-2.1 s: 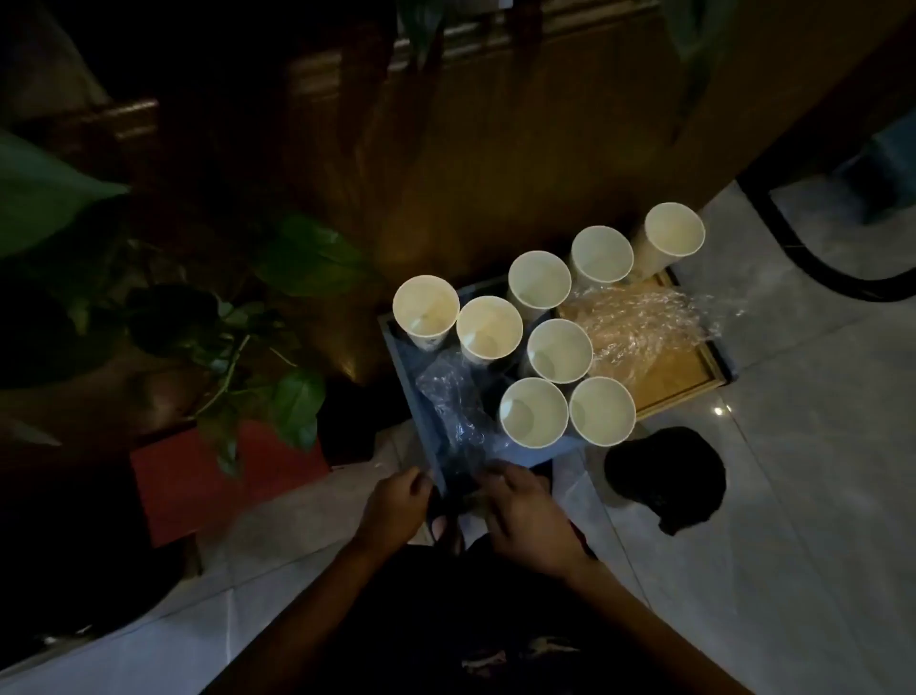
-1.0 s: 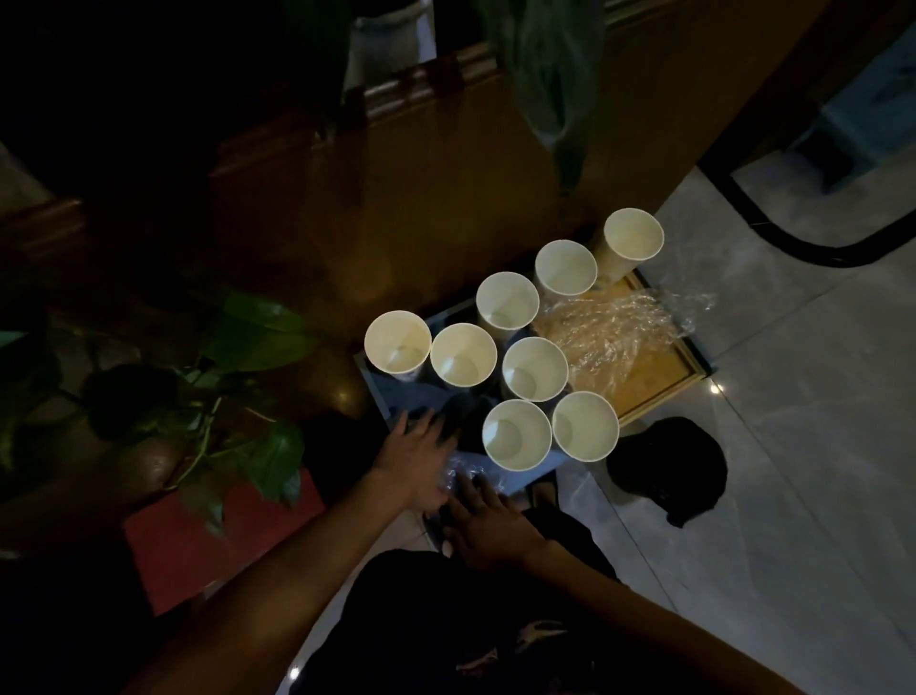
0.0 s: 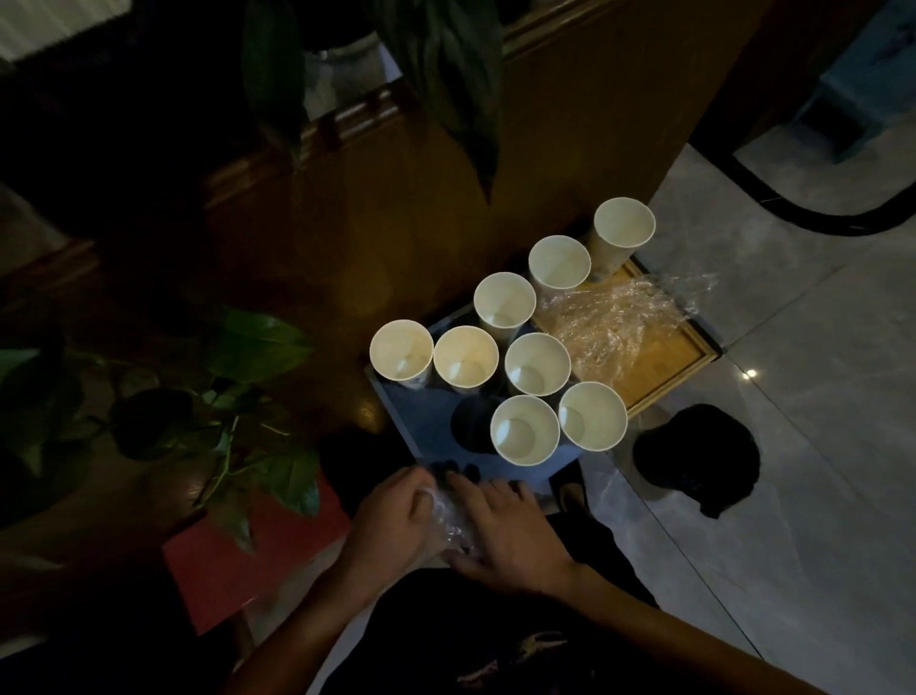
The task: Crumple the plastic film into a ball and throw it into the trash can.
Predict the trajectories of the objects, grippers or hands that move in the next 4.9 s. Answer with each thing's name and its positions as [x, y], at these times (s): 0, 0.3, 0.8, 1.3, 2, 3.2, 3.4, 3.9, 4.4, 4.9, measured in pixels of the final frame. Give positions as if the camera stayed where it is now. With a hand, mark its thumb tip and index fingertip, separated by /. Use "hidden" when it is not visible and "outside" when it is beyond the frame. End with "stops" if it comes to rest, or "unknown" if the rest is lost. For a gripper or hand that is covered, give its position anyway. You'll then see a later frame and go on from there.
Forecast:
small clear plastic film: [449, 519] [437, 524] [431, 540] [511, 511] [706, 493] hidden hidden [896, 525] [805, 487] [750, 464]
left hand: [423, 496]/[426, 502] [414, 506]/[414, 519] [434, 503]/[408, 548] [474, 466]/[506, 474] [678, 420]/[747, 459] outside outside outside/[890, 506] [823, 482]/[829, 462] [766, 456]/[758, 455]
right hand: [448, 554]/[454, 482] [458, 548]/[467, 522] [432, 537]/[444, 530] [471, 479]/[486, 494] [698, 462]/[677, 455] outside outside [891, 490]/outside [817, 468]/[787, 465] [768, 456]/[745, 454]

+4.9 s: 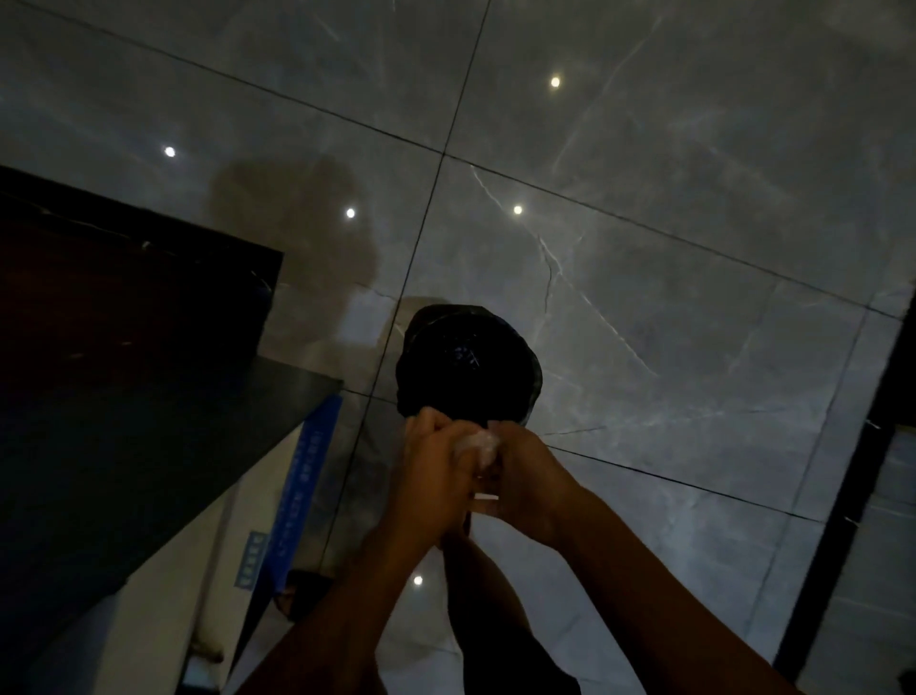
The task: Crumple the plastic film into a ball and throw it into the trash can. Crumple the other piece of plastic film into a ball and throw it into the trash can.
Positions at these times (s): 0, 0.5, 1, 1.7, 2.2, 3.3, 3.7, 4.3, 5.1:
small clear plastic film: [477, 447] [459, 419] [480, 392] [467, 383] [467, 383] hidden hidden hidden hidden
left hand: [480, 443]/[477, 430] [463, 423]/[458, 405] [432, 443]/[423, 395] [423, 459]/[414, 443] [328, 625]/[328, 636] outside outside outside unknown
right hand: [487, 432]/[458, 444] [469, 411]/[475, 425] [486, 383]/[498, 374] [490, 415]/[504, 402] [516, 521]/[537, 545] outside outside unknown

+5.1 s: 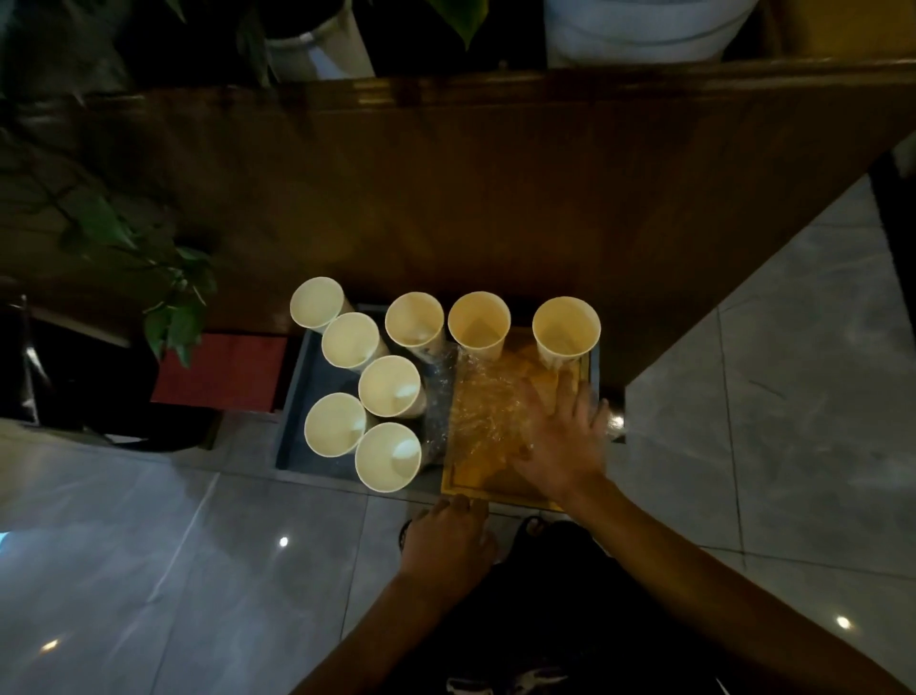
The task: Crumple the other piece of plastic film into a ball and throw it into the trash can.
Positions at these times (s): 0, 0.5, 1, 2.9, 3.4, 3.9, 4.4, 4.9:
large clear plastic film: [494, 408] [499, 421] [537, 436] [515, 490] [516, 491] [518, 528] [529, 588] [461, 589]
left hand: [492, 530]/[483, 508] [527, 508]/[520, 437] [517, 463]/[530, 385] [512, 494]/[503, 490] [491, 430]/[533, 446] [523, 468]/[553, 486] [561, 577]/[574, 558] [457, 610]/[487, 612]
right hand: [504, 464]/[530, 378] [538, 459]/[539, 417] [562, 500]/[556, 441] [540, 501]/[538, 434] [514, 456]/[518, 427] [527, 486]/[540, 419] [506, 487]/[517, 525] [488, 498]/[483, 561]

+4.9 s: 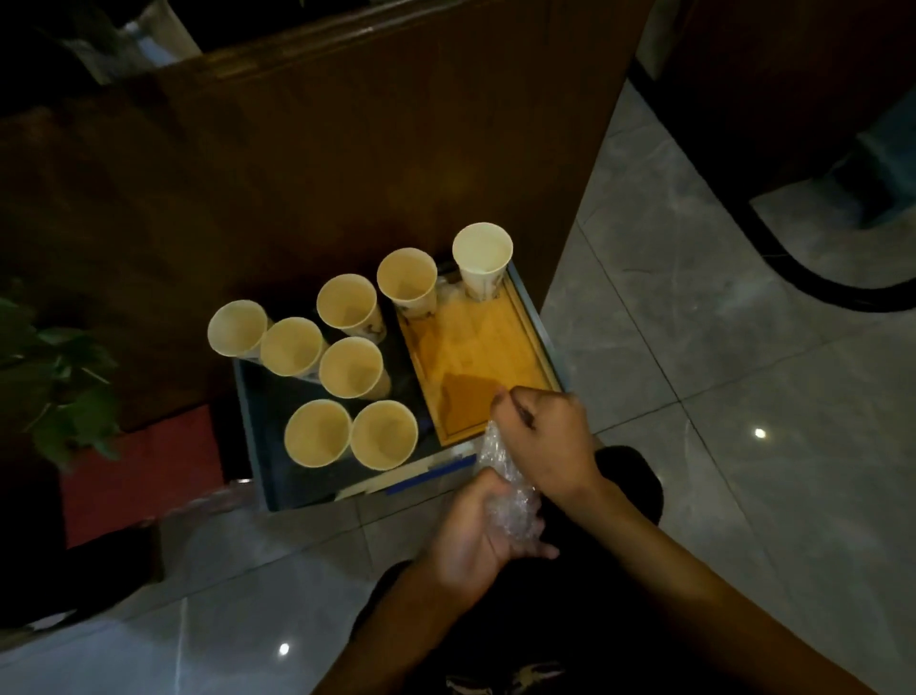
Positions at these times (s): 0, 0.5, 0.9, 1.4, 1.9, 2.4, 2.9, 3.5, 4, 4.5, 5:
large clear plastic film: [508, 487] [465, 564] [512, 565] [635, 574] [737, 607] [723, 591] [712, 579] [627, 535] [615, 506] [612, 514] [622, 519]
left hand: [518, 489]/[540, 485] [458, 532]/[470, 554] [510, 538]/[560, 564] [649, 552]/[681, 570] [755, 601]/[792, 611] [789, 650]/[790, 646] [769, 619]/[788, 631] [660, 527]/[674, 530] [639, 496]/[649, 497] [636, 503]/[629, 510] [616, 505]/[608, 513]
right hand: [498, 387]/[520, 435] [451, 533]/[432, 503] [532, 547]/[501, 523] [648, 566]/[626, 581] [756, 591]/[729, 633] [809, 595]/[779, 634] [790, 589]/[741, 564] [698, 531]/[662, 527] [649, 504]/[642, 498] [633, 508]/[641, 501] [641, 511]/[644, 509]

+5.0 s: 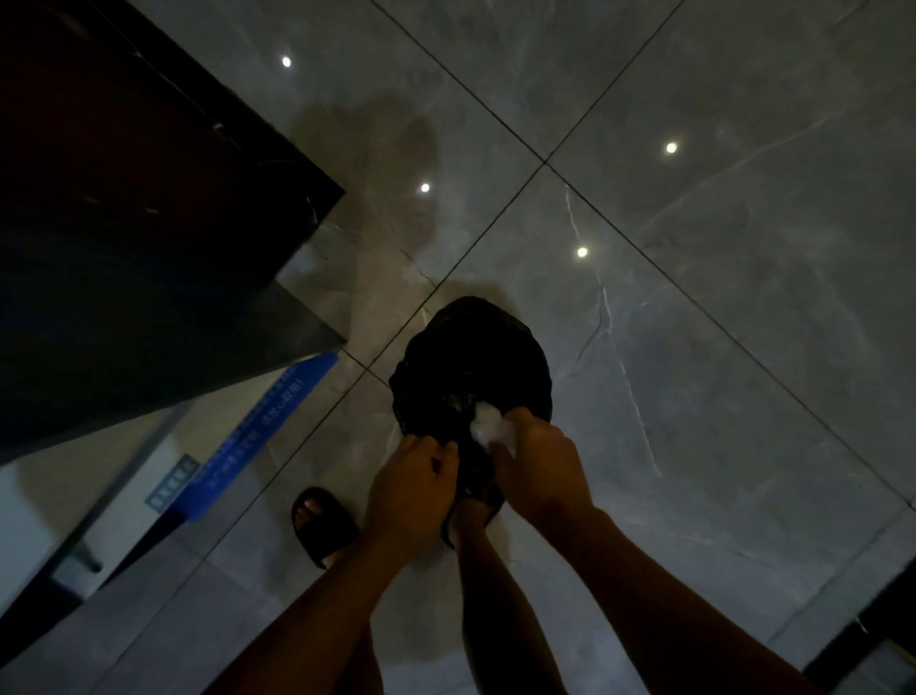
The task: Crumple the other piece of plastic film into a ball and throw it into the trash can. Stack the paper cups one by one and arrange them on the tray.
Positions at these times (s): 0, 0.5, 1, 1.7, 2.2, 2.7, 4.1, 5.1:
large clear plastic film: [491, 427] [485, 408] [450, 391] [450, 391] [450, 391] hidden hidden hidden
left hand: [450, 443]/[446, 458] [423, 458]/[411, 417] [399, 495]/[394, 462] outside outside outside unknown
right hand: [494, 435]/[503, 419] [473, 419]/[511, 383] [494, 465]/[512, 453] outside outside outside unknown

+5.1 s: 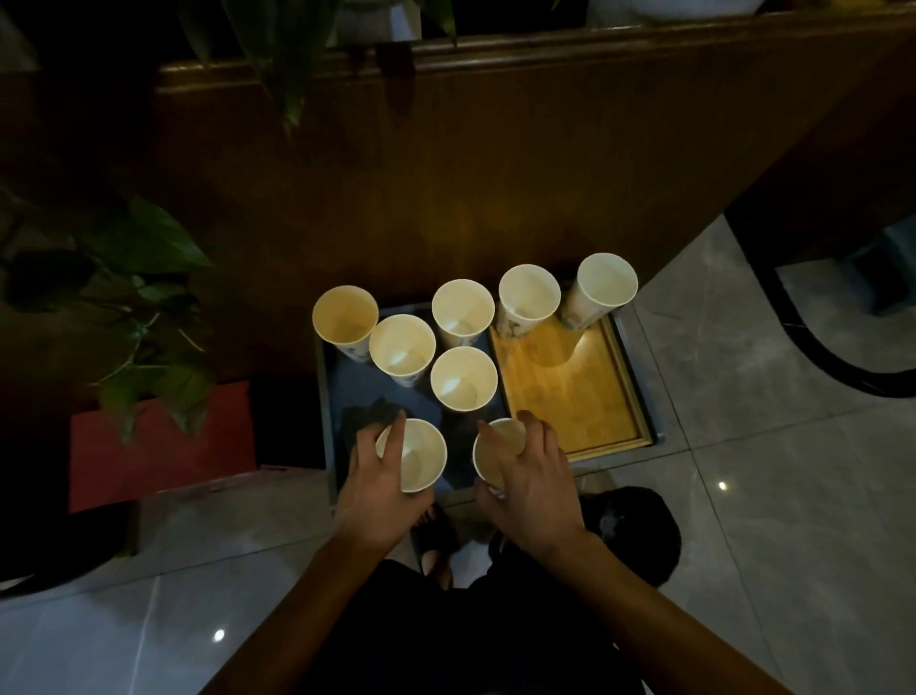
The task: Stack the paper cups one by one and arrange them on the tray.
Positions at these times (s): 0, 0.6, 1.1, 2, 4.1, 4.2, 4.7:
white printed paper cup: [411, 454] [426, 453] [431, 450] [447, 497] hidden hidden hidden
white printed paper cup: [502, 453] [505, 462] [533, 445] [487, 462] [412, 440] stops
left hand: [435, 494]/[400, 415] [446, 486]/[404, 425] [453, 479]/[413, 419] [482, 549]/[436, 451] unknown
right hand: [479, 485]/[485, 423] [499, 471]/[507, 409] [574, 411]/[563, 375] [493, 424]/[490, 396] [366, 452]/[386, 428] [367, 449]/[385, 429] [370, 455]/[378, 430]

